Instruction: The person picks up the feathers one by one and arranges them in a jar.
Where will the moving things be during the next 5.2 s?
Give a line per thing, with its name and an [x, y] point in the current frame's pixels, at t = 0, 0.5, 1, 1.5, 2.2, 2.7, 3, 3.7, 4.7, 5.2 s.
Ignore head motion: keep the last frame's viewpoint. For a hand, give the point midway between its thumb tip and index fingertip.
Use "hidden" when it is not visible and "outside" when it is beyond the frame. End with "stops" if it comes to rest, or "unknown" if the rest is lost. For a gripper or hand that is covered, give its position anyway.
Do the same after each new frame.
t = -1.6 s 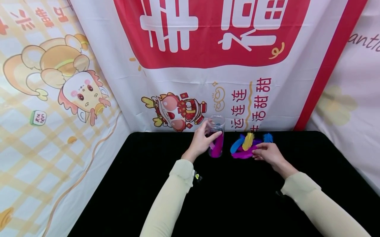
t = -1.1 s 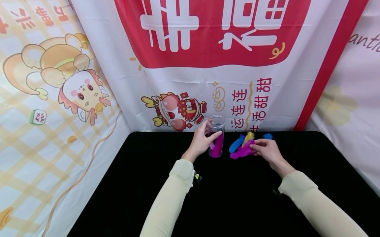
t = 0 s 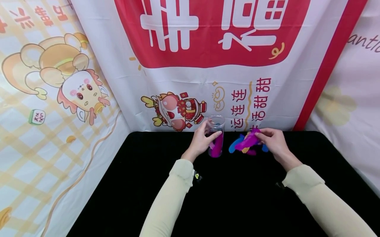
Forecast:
smooth magenta feather: [248, 141] [250, 138] [248, 136] [248, 135] [247, 133] [246, 132] [245, 131] [243, 129] [240, 124] [236, 121]
right hand: [252, 132] [253, 128] [251, 126] [250, 125] [248, 122] [246, 122] [245, 120] [244, 118] [241, 114] [237, 111]

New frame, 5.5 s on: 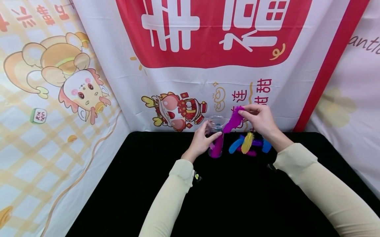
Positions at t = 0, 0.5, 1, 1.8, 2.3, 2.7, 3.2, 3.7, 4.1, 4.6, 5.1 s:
smooth magenta feather: [235, 120] [232, 118] [229, 116] [225, 111] [222, 110] [221, 112] [220, 116] [218, 121] [218, 124] [218, 125] [215, 131]
right hand: [236, 111] [233, 108] [229, 106] [226, 101] [223, 100] [221, 102] [219, 106] [215, 110] [215, 112] [213, 114] [212, 114]

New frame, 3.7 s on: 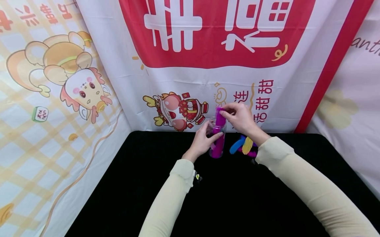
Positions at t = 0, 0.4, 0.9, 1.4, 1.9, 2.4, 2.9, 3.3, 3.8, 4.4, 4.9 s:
smooth magenta feather: [220, 121] [219, 124] [219, 126] [216, 131] [218, 146] stops
right hand: [217, 110] [216, 113] [215, 114] [213, 115] [217, 113] [222, 115] [228, 117] [235, 121] [242, 125] [249, 133] [252, 141]

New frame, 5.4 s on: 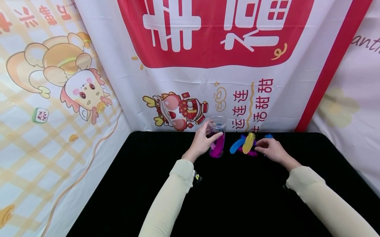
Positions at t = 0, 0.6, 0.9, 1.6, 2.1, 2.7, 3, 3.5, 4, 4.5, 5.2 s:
fluffy magenta feather: [249, 153] [249, 153] [249, 153] [247, 153] [245, 152] [244, 148] [246, 144] [249, 150] [251, 142] [250, 139] [245, 135]
right hand: [252, 146] [252, 153] [251, 155] [250, 157] [249, 153] [251, 145] [253, 141] [253, 143] [255, 137] [253, 133] [248, 124]

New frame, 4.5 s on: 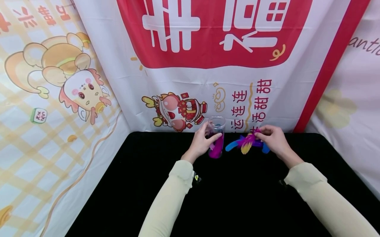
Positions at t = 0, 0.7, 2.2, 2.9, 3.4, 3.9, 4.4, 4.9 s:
fluffy magenta feather: [249, 140] [244, 135] [237, 119] [231, 109] [226, 111] [222, 115] [220, 120] [218, 124]
right hand: [252, 133] [247, 124] [239, 109] [233, 100] [227, 102] [223, 106] [219, 111] [215, 114]

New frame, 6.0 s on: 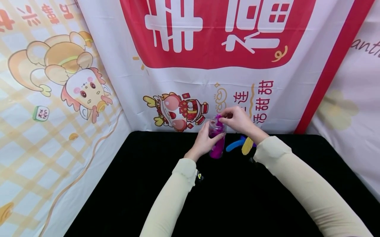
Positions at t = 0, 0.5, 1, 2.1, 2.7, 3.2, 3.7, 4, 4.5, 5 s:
fluffy magenta feather: [218, 127] [218, 128] [218, 128] [219, 130] [218, 131] [218, 132] [218, 133] [218, 139] stops
right hand: [216, 118] [216, 120] [217, 119] [218, 120] [217, 119] [216, 121] [216, 120] [216, 120] [219, 118] [224, 120]

